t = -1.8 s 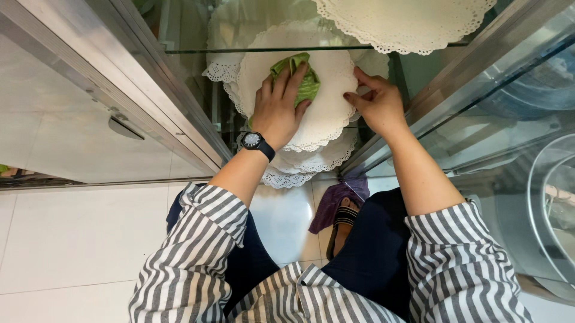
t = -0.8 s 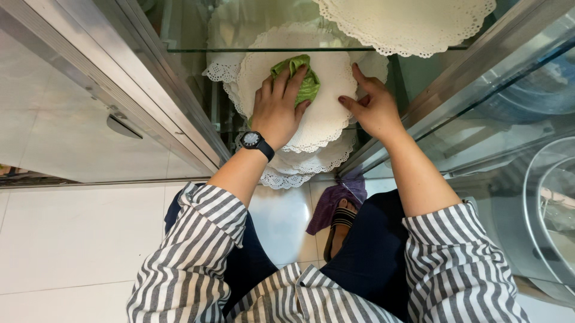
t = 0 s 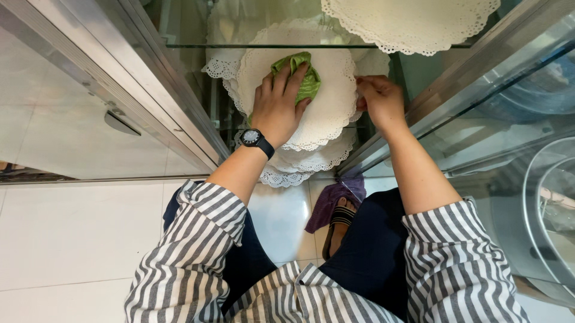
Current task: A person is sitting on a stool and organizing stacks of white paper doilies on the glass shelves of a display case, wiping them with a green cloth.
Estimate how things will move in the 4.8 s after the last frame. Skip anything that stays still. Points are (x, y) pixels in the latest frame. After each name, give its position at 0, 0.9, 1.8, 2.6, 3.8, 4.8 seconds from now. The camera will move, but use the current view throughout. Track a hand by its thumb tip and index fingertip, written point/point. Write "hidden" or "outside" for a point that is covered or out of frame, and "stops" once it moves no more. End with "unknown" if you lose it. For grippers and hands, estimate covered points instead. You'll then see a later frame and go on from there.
green cloth: (297, 76) (297, 76) (307, 86) (280, 75) (248, 59) (270, 71)
white paper doily: (301, 92) (300, 91) (297, 91) (299, 93) (308, 88) outside
left hand: (308, 96)/(304, 63) (308, 96)/(304, 64) (305, 101)/(319, 79) (281, 92)/(293, 68) (256, 75)/(247, 42) (273, 87)/(273, 56)
right hand: (360, 79)/(356, 81) (350, 80)/(354, 84) (336, 100)/(349, 99) (336, 101)/(344, 99) (361, 89)/(371, 102) outside

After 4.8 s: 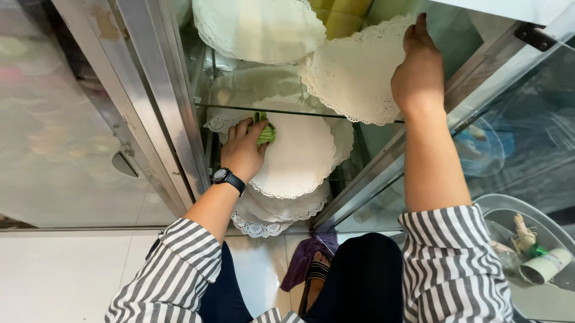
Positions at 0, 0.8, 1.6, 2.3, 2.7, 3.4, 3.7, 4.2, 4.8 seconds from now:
green cloth: (262, 132) (259, 127) (276, 150) stops
white paper doily: (364, 74) (368, 91) stops
left hand: (263, 144)/(265, 121) (264, 139)/(261, 115) (276, 166)/(280, 143) stops
right hand: (417, 67)/(410, 26) (298, 166)/(292, 160) (322, 155)/(332, 141) (323, 155)/(332, 142) (322, 159)/(336, 145) (326, 162)/(333, 144) (324, 162)/(333, 142) (325, 163)/(332, 142) (326, 160)/(334, 138)

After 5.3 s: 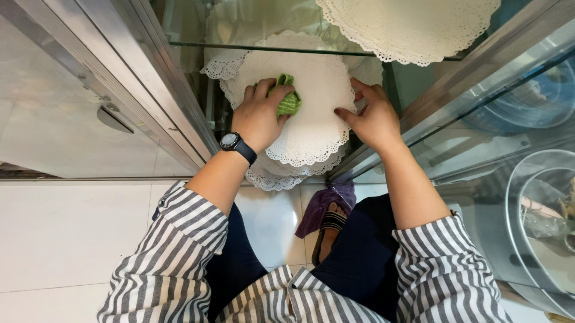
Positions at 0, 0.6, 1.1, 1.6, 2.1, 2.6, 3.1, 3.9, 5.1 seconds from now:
green cloth: (285, 97) (285, 97) (285, 97) (319, 117) (319, 117) (304, 100) (263, 71) (269, 78) (264, 59)
white paper doily: (296, 104) (296, 104) (297, 104) (291, 99) (291, 100) (290, 100) (313, 98) outside outside
left hand: (286, 115)/(290, 90) (287, 115)/(290, 89) (286, 116)/(290, 90) (314, 132)/(328, 114) (312, 128)/(329, 118) (295, 113)/(314, 102) (258, 91)/(269, 61) (263, 95)/(274, 69) (262, 78)/(267, 49)
right hand: (339, 111)/(355, 81) (339, 110)/(353, 83) (334, 112)/(351, 121) (332, 114)/(338, 121) (332, 112)/(338, 125) (327, 112)/(336, 124) (358, 83)/(366, 76) outside (290, 141)/(279, 135)

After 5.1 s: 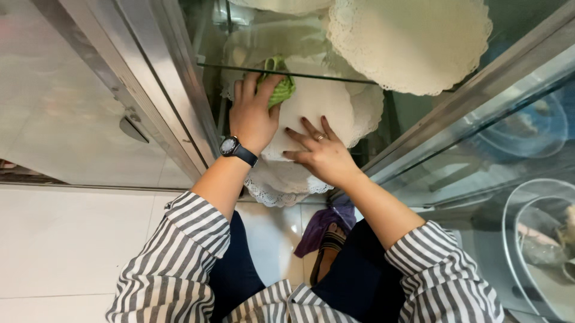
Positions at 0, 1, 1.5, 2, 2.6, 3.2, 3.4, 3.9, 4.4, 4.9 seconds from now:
green cloth: (277, 83) (283, 94) (291, 101) (272, 90) (250, 95) (285, 112) (285, 111) (285, 112) (284, 112) (310, 113)
white paper doily: (298, 118) (298, 118) (298, 118) (298, 118) (303, 103) (325, 145) (376, 46) (408, 36) stops
left hand: (274, 100)/(280, 75) (276, 107)/(294, 91) (279, 116)/(302, 101) (266, 106)/(280, 83) (244, 85)/(237, 56) (287, 129)/(292, 106) (280, 125)/(290, 105) (283, 127)/(290, 108) (282, 124)/(290, 105) (304, 131)/(321, 117)
right hand: (296, 159)/(286, 153) (297, 165)/(288, 159) (298, 166)/(289, 161) (298, 161)/(290, 157) (349, 116)/(346, 112) (366, 115)/(395, 144) outside (451, 7)/outside (312, 172)/(305, 171) (315, 157)/(304, 154)

